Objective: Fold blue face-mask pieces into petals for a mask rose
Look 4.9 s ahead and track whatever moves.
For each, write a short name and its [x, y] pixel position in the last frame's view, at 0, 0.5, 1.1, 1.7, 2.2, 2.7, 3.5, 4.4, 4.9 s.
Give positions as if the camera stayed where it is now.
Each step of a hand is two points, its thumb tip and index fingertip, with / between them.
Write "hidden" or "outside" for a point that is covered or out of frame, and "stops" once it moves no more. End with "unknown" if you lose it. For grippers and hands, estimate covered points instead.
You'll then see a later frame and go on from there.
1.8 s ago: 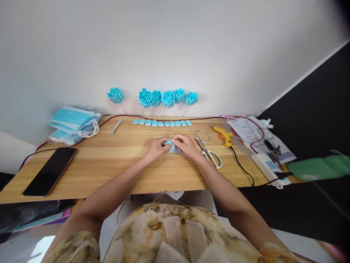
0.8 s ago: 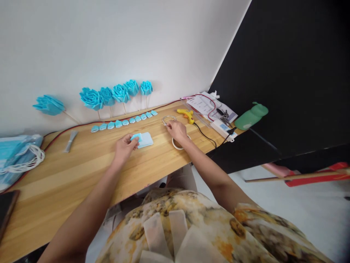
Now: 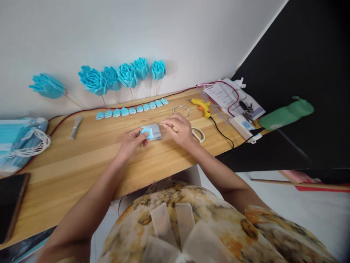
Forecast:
right hand: [165, 125]/[161, 125] [153, 131]/[147, 133] [151, 132]/[147, 133] [156, 131]/[147, 133] [149, 129]/[143, 120] [153, 124]/[147, 118] [179, 115]/[176, 115] [178, 115]/[176, 117] [180, 111]/[179, 114]

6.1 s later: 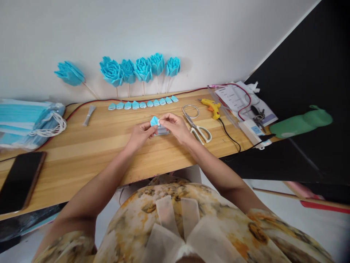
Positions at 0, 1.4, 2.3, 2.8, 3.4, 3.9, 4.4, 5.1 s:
white-handled scissors: [196, 129] [196, 129] [196, 129] [196, 129] [196, 129] [195, 129] [206, 122] [195, 123]
small white tape scrap: [159, 122] [166, 116] [164, 118] hidden hidden [165, 135] stops
left hand: [160, 126]/[156, 133] [160, 125]/[155, 134] [154, 121]/[151, 128] [156, 122]/[153, 130] [159, 126]/[155, 129] stops
right hand: [160, 121]/[161, 122] [165, 117]/[162, 112] [165, 117]/[162, 118] [162, 121]/[161, 118] [162, 123]/[158, 118] [194, 134]/[197, 130] [213, 126]/[192, 121] [189, 132]/[190, 118]

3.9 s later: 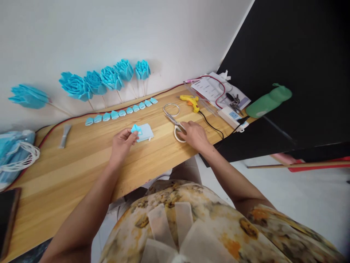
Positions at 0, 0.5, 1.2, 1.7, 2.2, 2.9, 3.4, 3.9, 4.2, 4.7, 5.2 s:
folded blue mask petal: [136, 130] [136, 130] [136, 129] [136, 129] [136, 130] [136, 130] [137, 130] [137, 129] [137, 129] [138, 130] [167, 148]
white-handled scissors: [178, 126] [179, 121] [172, 123] [174, 120] [180, 127] [182, 139] [182, 139] [182, 139] [182, 139] [184, 133] [170, 128]
left hand: [139, 132]/[138, 135] [138, 132]/[137, 137] [139, 132]/[138, 137] [138, 132]/[137, 137] [137, 132]/[137, 137] [137, 132]/[137, 135] [137, 132]/[137, 136] [137, 132]/[137, 136] [137, 132]/[137, 137] [138, 133]/[138, 137] [169, 148]/[168, 151]
right hand: [179, 132]/[181, 127] [188, 122]/[171, 121] [170, 131]/[169, 117] [177, 127]/[173, 112] [181, 132]/[178, 121] [168, 127]/[167, 132] [165, 129]/[166, 133] [166, 131]/[166, 134] [166, 129]/[166, 133] [170, 123]/[169, 128] [170, 111]/[168, 116]

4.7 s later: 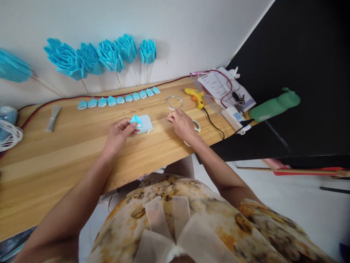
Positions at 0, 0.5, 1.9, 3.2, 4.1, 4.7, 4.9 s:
folded blue mask petal: [136, 121] [167, 143] [156, 127] [153, 121] [171, 129] [167, 126] [166, 127]
white-handled scissors: [186, 130] [174, 123] [169, 135] [164, 123] [176, 132] [170, 132] [170, 132]
left hand: [136, 124]/[136, 129] [168, 144]/[167, 147] [159, 126]/[154, 131] [156, 120]/[154, 123] [173, 127]/[169, 133] [168, 127]/[168, 132] [168, 129]/[168, 132]
right hand: [171, 118]/[169, 122] [174, 104]/[172, 110] [181, 94]/[177, 102] [187, 98]/[182, 103] [185, 123]/[185, 112] [176, 127]/[175, 130] [173, 128]/[172, 130]

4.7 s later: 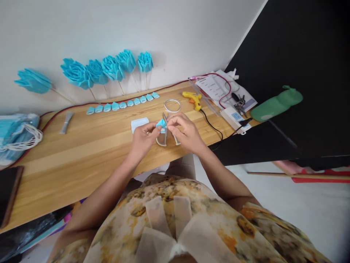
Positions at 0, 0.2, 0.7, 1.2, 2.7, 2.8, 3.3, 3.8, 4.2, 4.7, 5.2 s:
folded blue mask petal: [161, 125] [160, 126] [158, 127] [156, 129] [148, 124] [148, 125] [150, 126] [149, 126] [152, 127] [142, 119] [127, 119]
left hand: [162, 127]/[163, 131] [161, 128]/[163, 131] [160, 128]/[161, 133] [157, 129]/[156, 134] [148, 123]/[151, 127] [147, 123]/[151, 126] [152, 125]/[154, 127] [151, 124]/[151, 128] [150, 125]/[151, 130] [139, 119]/[141, 124] [126, 120]/[129, 124]
right hand: [168, 126]/[168, 129] [166, 127]/[165, 129] [164, 126]/[162, 128] [162, 126]/[159, 129] [162, 123]/[151, 122] [160, 125]/[151, 123] [156, 133]/[151, 124] [166, 115]/[159, 113] [155, 119]/[150, 113] [166, 118]/[161, 113] [211, 92]/[207, 92]

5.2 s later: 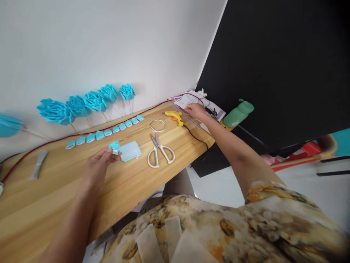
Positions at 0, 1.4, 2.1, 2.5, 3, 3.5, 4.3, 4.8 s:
folded blue mask petal: [115, 148] [112, 149] [112, 148] [117, 151] [118, 149] [121, 141] [111, 148] [116, 149]
thin wooden stick: hidden [189, 113] [181, 107] [154, 109] [122, 133] [115, 133] [124, 128] [123, 136]
left hand: [114, 149]/[116, 152] [111, 149]/[113, 153] [110, 148]/[113, 153] [114, 150]/[117, 155] [111, 148]/[116, 156] [105, 146]/[113, 148] [109, 148]/[111, 155] [116, 149]/[118, 156]
right hand: [188, 110]/[185, 110] [186, 109]/[187, 109] [179, 111]/[182, 106] [149, 115]/[149, 118] [119, 149]/[111, 142] [122, 135]/[120, 138] [123, 141]/[120, 137] [122, 146]/[123, 146]

